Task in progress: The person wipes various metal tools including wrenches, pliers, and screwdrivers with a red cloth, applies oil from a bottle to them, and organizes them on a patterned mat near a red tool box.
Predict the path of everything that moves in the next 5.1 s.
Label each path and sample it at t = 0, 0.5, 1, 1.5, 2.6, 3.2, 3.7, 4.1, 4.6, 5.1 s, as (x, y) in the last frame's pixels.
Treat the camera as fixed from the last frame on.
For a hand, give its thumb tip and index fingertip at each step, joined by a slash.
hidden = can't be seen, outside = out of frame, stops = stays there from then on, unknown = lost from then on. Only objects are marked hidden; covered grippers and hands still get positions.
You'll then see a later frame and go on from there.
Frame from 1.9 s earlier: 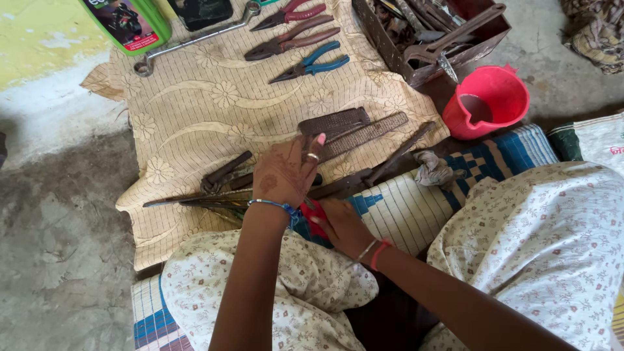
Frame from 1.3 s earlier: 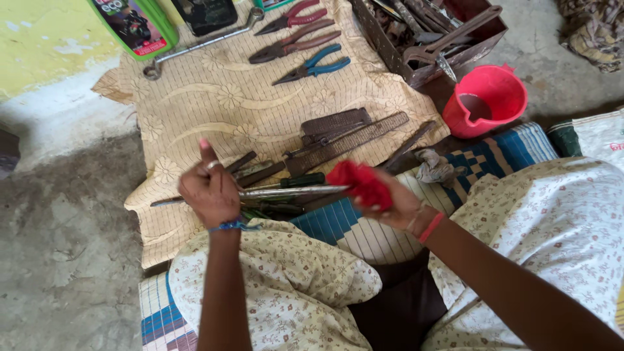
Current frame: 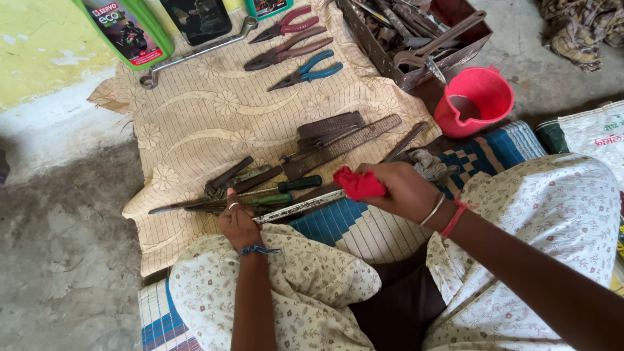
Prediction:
shorter silver ring wrench: (304, 205) (307, 197) (313, 204) (310, 217) (319, 199) (300, 183) (223, 103) (209, 76) (196, 62) (191, 56)
red cloth: (359, 183) (371, 162) (368, 175) (364, 201) (388, 192) (373, 196) (373, 196) hidden hidden hidden
left hand: (229, 192)/(246, 213) (227, 194)/(245, 211) (238, 202)/(243, 204) (232, 194)/(252, 211) (226, 198)/(248, 212) (215, 195)/(238, 209) (144, 101)/(180, 124) (158, 86)/(166, 91) (193, 91)/(153, 73) (188, 87)/(147, 63)
right hand: (353, 198)/(352, 175) (374, 170)/(364, 161) (375, 162)/(376, 189) (367, 213)/(359, 202) (378, 194)/(383, 197) (348, 166)/(355, 123) (272, 93)/(261, 79) (255, 73)/(243, 65) (230, 62)/(224, 58) (225, 56)/(220, 53)

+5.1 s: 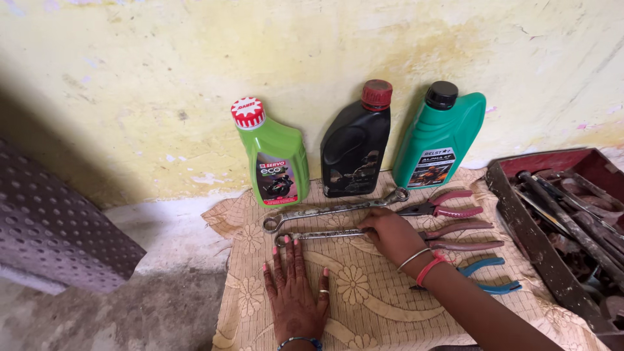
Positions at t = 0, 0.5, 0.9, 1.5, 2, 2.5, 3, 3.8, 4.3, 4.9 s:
red-handled pliers: (436, 206) (436, 206) (436, 206) (428, 209) (426, 208) (424, 205) (419, 202) (419, 204) stops
brown-handled combination pliers: (444, 237) (444, 237) (444, 237) (444, 237) (444, 237) (429, 240) stops
right hand: (367, 233)/(361, 227) (370, 234)/(359, 228) (368, 234)/(359, 222) (445, 215)/(429, 197) (440, 216)/(423, 196) (435, 252)/(423, 221) (408, 216)/(408, 204) (431, 212)/(417, 194) (403, 225)/(398, 209) (424, 244)/(417, 214)

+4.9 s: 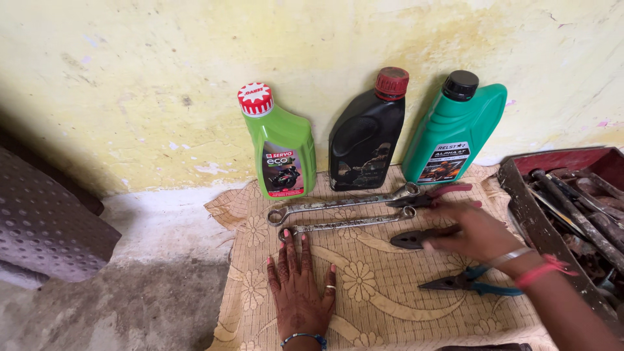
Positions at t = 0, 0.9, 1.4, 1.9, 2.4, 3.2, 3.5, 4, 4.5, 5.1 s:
brown-handled combination pliers: (437, 237) (436, 230) (451, 258) stops
blue-handled needle-nose pliers: (469, 280) (469, 280) (468, 278) (465, 274) (465, 274) (465, 273) (469, 283) (474, 298) stops
left hand: (331, 269)/(301, 233) (331, 266)/(296, 234) (331, 267)/(299, 235) (332, 268)/(301, 235) (332, 269)/(301, 236) (333, 273)/(303, 235) (324, 294)/(289, 270) outside/(304, 344) outside outside
right hand: (431, 239)/(425, 208) (449, 244)/(439, 222) (473, 298)/(449, 267) (467, 291)/(445, 260) (465, 291)/(445, 260) (465, 291)/(447, 261) (465, 313)/(451, 276) outside/(452, 348) outside outside

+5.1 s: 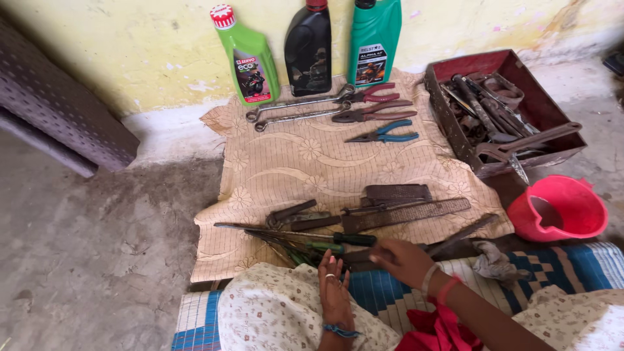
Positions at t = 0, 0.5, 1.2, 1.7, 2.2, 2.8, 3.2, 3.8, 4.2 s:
long screwdriver with dark green handle: (310, 235) (310, 238) (392, 250) (378, 227) (374, 233) (344, 251) stops
grey-white patterned rag: (495, 263) (495, 263) (495, 263) (495, 263) (489, 251) (579, 201) (591, 204) outside hidden
left hand: (328, 262)/(327, 250) (332, 257)/(331, 250) (313, 245)/(286, 244) (310, 237)/(302, 236) (309, 239)/(308, 239) (481, 231)/(466, 210) (532, 198)/(538, 190) (525, 186)/(523, 190) (533, 196)/(542, 178)
right hand: (373, 261)/(379, 261) (362, 246)/(350, 230) (459, 257)/(468, 241) (462, 225)/(463, 214) (495, 264)/(487, 248) (572, 200)/(573, 179) (579, 218)/(574, 200) outside (524, 209)/(520, 194)

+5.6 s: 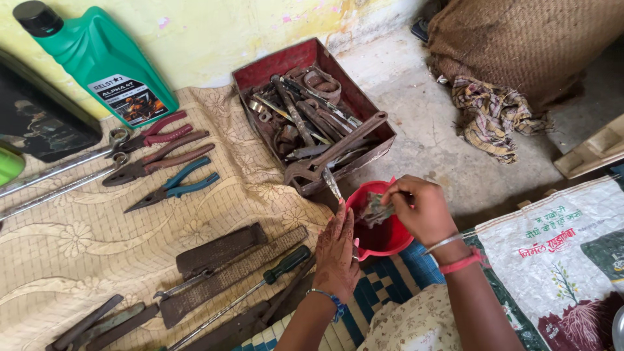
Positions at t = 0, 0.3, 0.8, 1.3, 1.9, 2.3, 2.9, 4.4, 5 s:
grey-white patterned rag: (376, 208) (373, 210) (368, 213) (371, 215) (375, 217) (380, 210) (378, 209) (374, 227) (387, 219)
left hand: (357, 243)/(346, 205) (357, 250)/(349, 208) (352, 261)/(348, 210) (353, 256)/(347, 210) (353, 260)/(347, 208) (349, 260)/(345, 209) (349, 259)/(346, 211) (344, 193)/(348, 181) (346, 211)/(352, 198)
right hand: (396, 197)/(387, 198) (368, 226)/(360, 224) (371, 219)/(372, 208) (360, 225)/(363, 221) (371, 207)/(363, 205) (378, 194)/(372, 205) (379, 184)/(373, 202) (385, 231)/(380, 220) (433, 196)/(428, 195)

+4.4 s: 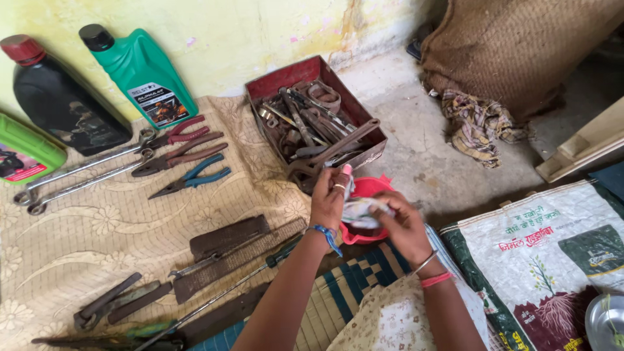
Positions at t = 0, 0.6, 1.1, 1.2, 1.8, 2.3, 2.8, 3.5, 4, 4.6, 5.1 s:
grey-white patterned rag: (363, 211) (373, 202) (359, 205) (357, 206) (370, 203) (371, 208) (367, 198) (387, 201) (379, 201) (372, 197) (378, 191)
left hand: (338, 184)/(341, 174) (339, 198)/(344, 186) (330, 180)/(335, 178) (338, 182)/(342, 178) (352, 218)/(369, 188) (350, 206)/(353, 198) (358, 198)/(353, 192) (378, 214)/(386, 183) (378, 213)/(376, 188) (370, 187)/(370, 206) (378, 194)/(369, 185)
right hand: (372, 215)/(369, 206) (414, 185)/(410, 185) (397, 187)/(399, 194) (390, 192)/(392, 195) (380, 199)/(366, 191) (372, 216)/(373, 202) (377, 200)/(381, 192) (396, 198)/(386, 189) (392, 184)/(387, 198) (382, 175)/(383, 181) (389, 177)/(381, 199)

